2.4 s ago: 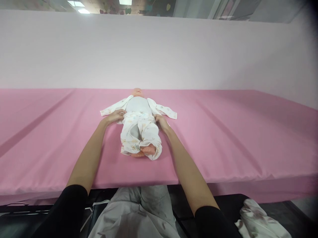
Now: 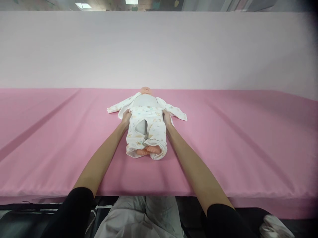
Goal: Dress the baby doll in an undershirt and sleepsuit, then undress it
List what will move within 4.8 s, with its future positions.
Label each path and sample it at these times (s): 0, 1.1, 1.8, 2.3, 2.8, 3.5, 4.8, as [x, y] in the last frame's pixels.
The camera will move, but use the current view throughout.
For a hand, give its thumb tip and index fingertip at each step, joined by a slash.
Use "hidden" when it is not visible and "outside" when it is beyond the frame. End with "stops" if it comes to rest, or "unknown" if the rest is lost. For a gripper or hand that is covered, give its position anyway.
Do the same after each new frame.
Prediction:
left hand: [136, 110]/[135, 111] [135, 111]/[138, 112] [137, 112]/[140, 110] [136, 118]/[139, 113] [133, 111]/[131, 113] [139, 104]/[137, 107] [132, 118]/[134, 115]

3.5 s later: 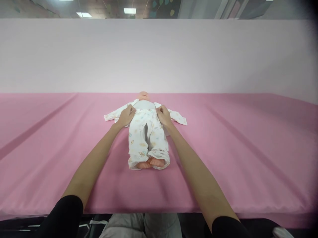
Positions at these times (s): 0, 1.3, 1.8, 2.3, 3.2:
left hand: [136, 110]/[134, 113] [129, 124]/[131, 120] [132, 126]/[135, 120] [132, 122]/[134, 119] [132, 122]/[131, 121]
right hand: [157, 109]/[159, 112] [159, 123]/[161, 121] [159, 125]/[157, 121] [156, 120]/[155, 116] [156, 117]/[155, 117]

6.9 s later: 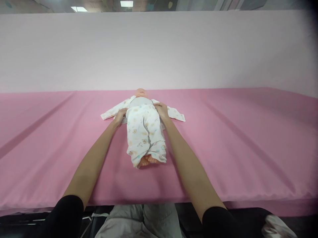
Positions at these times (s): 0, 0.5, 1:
left hand: [128, 112]/[127, 113] [130, 104]/[127, 107] [132, 104]/[132, 105]
right hand: [154, 106]/[153, 105] [148, 102]/[150, 102] [147, 101]/[150, 101]

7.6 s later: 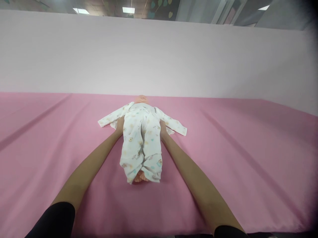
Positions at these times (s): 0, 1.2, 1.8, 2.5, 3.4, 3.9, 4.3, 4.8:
left hand: [129, 122]/[126, 123] [125, 121]/[124, 117] [130, 109]/[129, 106] [144, 122]/[145, 115] [142, 125]/[144, 117] [141, 101]/[143, 106] [141, 104]/[142, 104] [142, 103]/[143, 102]
right hand: [153, 121]/[156, 124] [161, 126]/[160, 124] [167, 117]/[168, 120] [166, 129]/[167, 129] [156, 115]/[160, 120] [145, 103]/[146, 103] [147, 104]/[145, 102] [149, 105]/[147, 100]

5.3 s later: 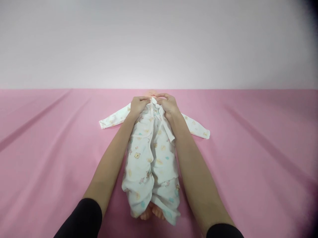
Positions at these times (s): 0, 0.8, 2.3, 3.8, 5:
right hand: [156, 101]/[156, 97] [150, 102]/[152, 98] [156, 102]/[152, 101] [153, 102]/[152, 102] [153, 107]/[155, 107]

